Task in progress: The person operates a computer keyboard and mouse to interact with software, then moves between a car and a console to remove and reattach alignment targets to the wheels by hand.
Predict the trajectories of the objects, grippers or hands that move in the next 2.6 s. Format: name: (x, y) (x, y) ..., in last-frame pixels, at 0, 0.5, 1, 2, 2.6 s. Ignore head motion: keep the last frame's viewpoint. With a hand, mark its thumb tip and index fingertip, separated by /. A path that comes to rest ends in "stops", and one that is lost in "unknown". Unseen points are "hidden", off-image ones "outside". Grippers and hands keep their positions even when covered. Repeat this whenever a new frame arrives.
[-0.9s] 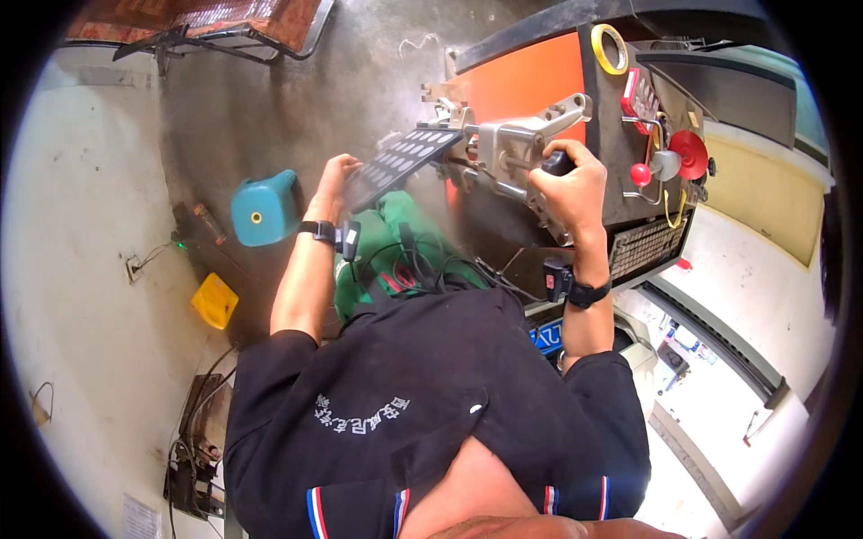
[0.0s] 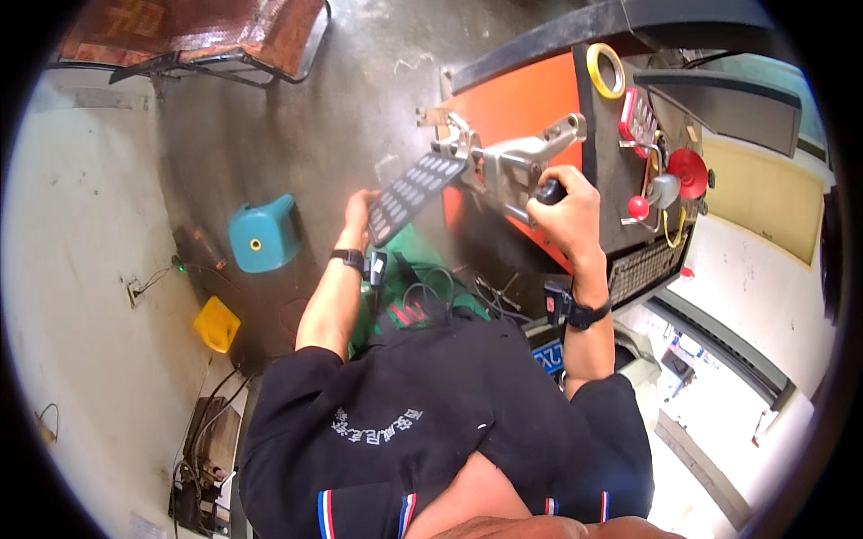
wheel alignment target with metal clamp: (479, 168) (496, 194) (524, 237) hidden hidden
left hand: (371, 193)/(382, 193) (339, 202)/(347, 202) (266, 355)/(271, 350) (365, 450)/(361, 449) (359, 506)/(354, 507)
right hand: (541, 194)/(548, 178) (527, 213)/(551, 178) (363, 319)/(346, 295) (231, 458)/(226, 454) (277, 517)/(275, 516)

